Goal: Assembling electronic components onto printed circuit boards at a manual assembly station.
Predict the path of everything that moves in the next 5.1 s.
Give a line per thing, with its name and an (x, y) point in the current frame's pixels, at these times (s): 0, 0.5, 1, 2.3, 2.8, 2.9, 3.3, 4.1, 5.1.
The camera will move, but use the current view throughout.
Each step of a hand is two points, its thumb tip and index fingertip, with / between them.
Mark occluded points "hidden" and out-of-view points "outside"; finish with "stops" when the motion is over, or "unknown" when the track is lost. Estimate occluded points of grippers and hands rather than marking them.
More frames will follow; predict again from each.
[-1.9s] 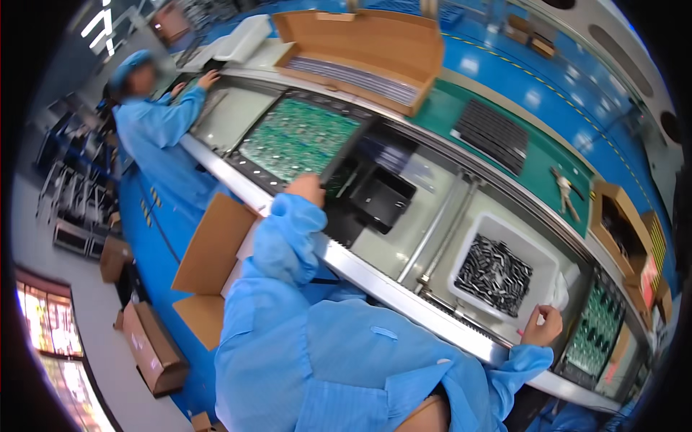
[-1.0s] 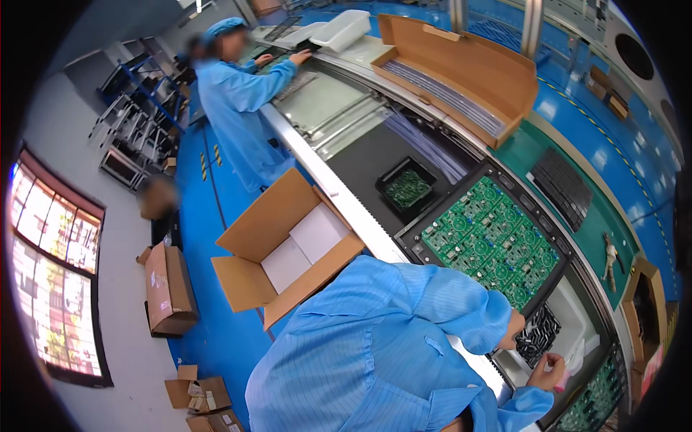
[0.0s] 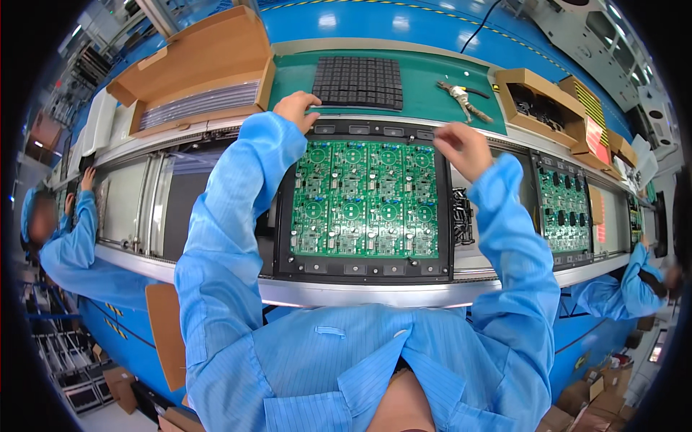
small black connector block: hidden hidden (351, 119) (376, 149) stops
small black connector block: hidden hidden hidden hidden (381, 111) (355, 137) (344, 146) (342, 148) (338, 147)
small black connector block: hidden hidden hidden hidden hidden hidden (303, 123) (300, 145) (302, 147)
left hand: (313, 118)/(316, 107) (319, 109)/(324, 99) (345, 125)/(347, 117) (363, 134)/(365, 128) (325, 111)/(329, 104) (324, 110)/(327, 101) (300, 134)/(301, 124) (295, 153)/(300, 144) (254, 127)/(253, 127)
right hand: (440, 145)/(438, 135) (406, 109)/(405, 101) (420, 156)/(417, 148) (397, 116)/(393, 107) (385, 116)/(385, 105) (365, 139)/(362, 129) (352, 150)/(347, 142) (352, 153)/(346, 145) (443, 191)/(436, 176)

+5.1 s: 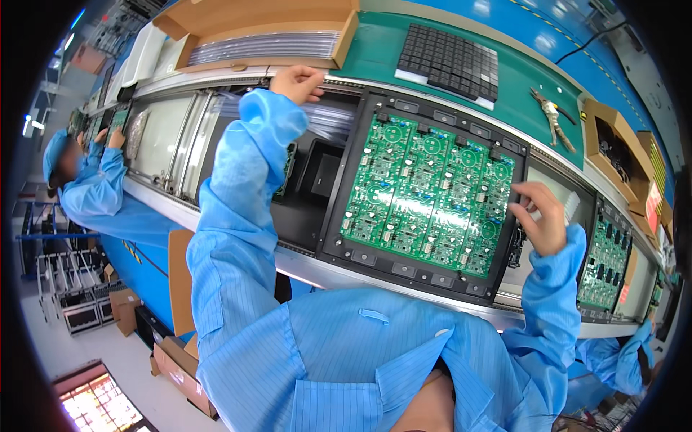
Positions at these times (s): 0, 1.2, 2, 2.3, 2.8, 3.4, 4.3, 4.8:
pliers with taped handle: (552, 114) (552, 114) (551, 118) (551, 109) (437, 160) (437, 177) (416, 194) (378, 151)
long clear plastic chip tube: hidden hidden (248, 72) (268, 83) (317, 104) (260, 127) (263, 144) (201, 191)
left hand: (322, 77)/(320, 77) (315, 44)/(321, 40) (269, 93)/(273, 90) (292, 104)/(318, 108) (366, 142)/(390, 153) (376, 157)/(403, 150) (358, 189)/(382, 188) (306, 215)/(331, 204)
right hand: (516, 209)/(515, 191) (528, 230)/(530, 217) (548, 128)/(561, 123) (544, 129)/(542, 113) (476, 171)/(444, 131) (474, 173)/(444, 137) (445, 186)/(419, 164) (412, 150)/(387, 126)

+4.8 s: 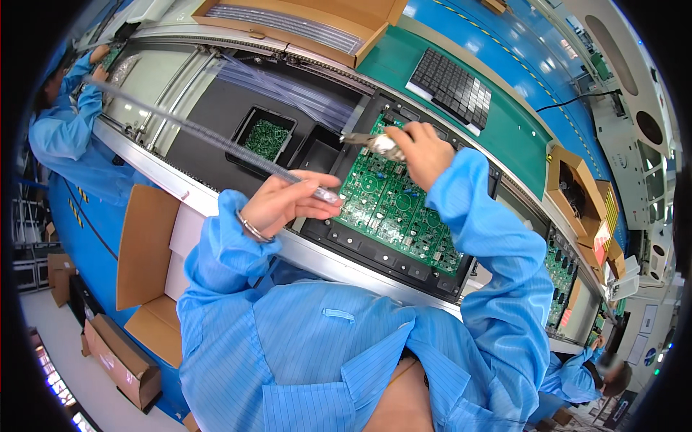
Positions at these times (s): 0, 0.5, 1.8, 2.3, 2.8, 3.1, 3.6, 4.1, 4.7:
pliers with taped handle: (384, 145) (362, 149) (523, 152) stops
long clear plastic chip tube: (205, 135) (201, 146) (337, 156) (331, 146) (310, 188) (307, 196) (307, 192) (307, 189) (301, 181)
left hand: (314, 185)/(335, 182) (316, 192)/(331, 188) (445, 242)/(448, 235) (440, 227)/(444, 224) (434, 231)/(440, 224) (434, 230)/(441, 223) (434, 230)/(441, 224) (434, 228)/(441, 224) (428, 209)/(432, 201)
right hand: (407, 153)/(392, 126) (377, 143)/(365, 120) (448, 256)/(456, 248) (476, 200)/(480, 195) (478, 195)/(480, 192) (474, 194)/(476, 191) (468, 190)/(469, 187) (467, 189)/(467, 185) (463, 204)/(463, 190)

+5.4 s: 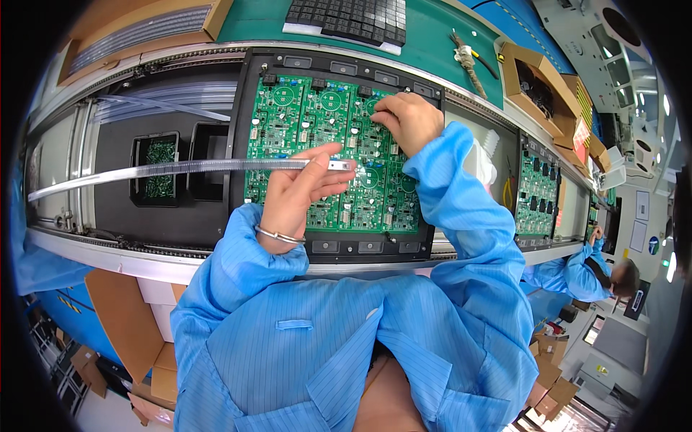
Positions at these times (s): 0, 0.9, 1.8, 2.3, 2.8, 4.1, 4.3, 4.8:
long clear plastic chip tube: (182, 167) (187, 205) (183, 209) (180, 210) (177, 183) (178, 219) (176, 209) (175, 204)
left hand: (325, 158)/(338, 150) (346, 181)/(351, 165) unknown
right hand: (380, 119)/(379, 109) (370, 113)/(371, 108) (371, 112)/(372, 104) (373, 126)/(366, 112) (345, 156)/(337, 139) (329, 102)/(331, 98) stops

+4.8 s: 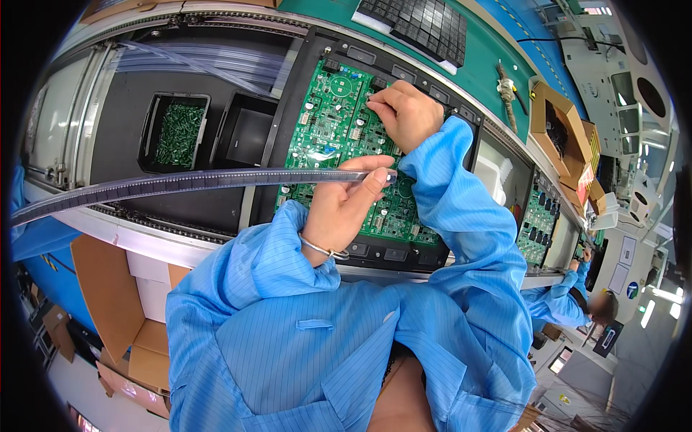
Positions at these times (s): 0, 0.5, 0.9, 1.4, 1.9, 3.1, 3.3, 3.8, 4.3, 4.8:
long clear plastic chip tube: (200, 179) (200, 180) (199, 180) (214, 185) (167, 163) (153, 134) (156, 135) (150, 140) (155, 138) (155, 136)
right hand: (378, 105)/(380, 102) (378, 102)/(380, 98) (383, 118)/(374, 103) (462, 197)/(473, 183) (464, 206)/(476, 193) (402, 116)/(404, 110) (408, 115)/(408, 107) (348, 94)/(348, 86) (339, 88)/(340, 82) (340, 87)/(340, 83)

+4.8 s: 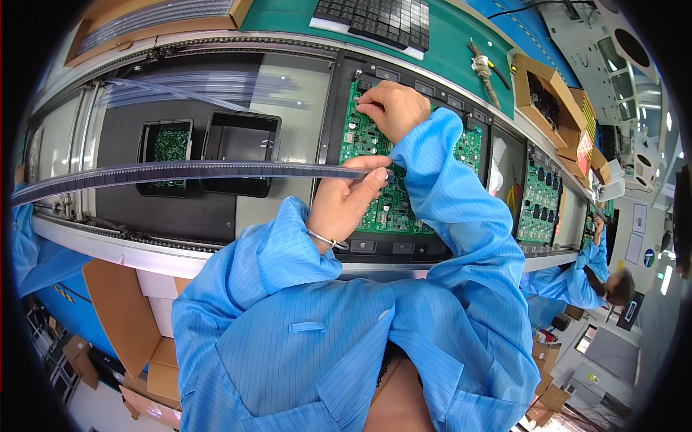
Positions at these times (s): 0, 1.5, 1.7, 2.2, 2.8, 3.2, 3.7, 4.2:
black carrier with green circuit boards: (413, 159) (403, 162) (399, 159) (405, 162) stops
long clear plastic chip tube: (197, 170) (212, 185) (245, 163) (353, 150) (328, 142) (312, 148) (309, 147) hidden
small black IC chip: hidden hidden hidden (460, 207) (464, 188) (441, 189) (475, 188) (471, 188)
left hand: (382, 176)/(385, 164) (386, 188)/(390, 177) (414, 194)/(415, 184) (455, 200)/(454, 193) (436, 182)/(434, 176) (429, 173)/(425, 166) (423, 174)/(418, 166) unknown
right hand: (365, 107)/(365, 103) (488, 197)/(492, 194) (475, 200)/(478, 201) (461, 217)/(469, 205) (462, 198)/(468, 187) (446, 194)/(449, 186) (479, 194)/(472, 182) (476, 193)/(470, 178)

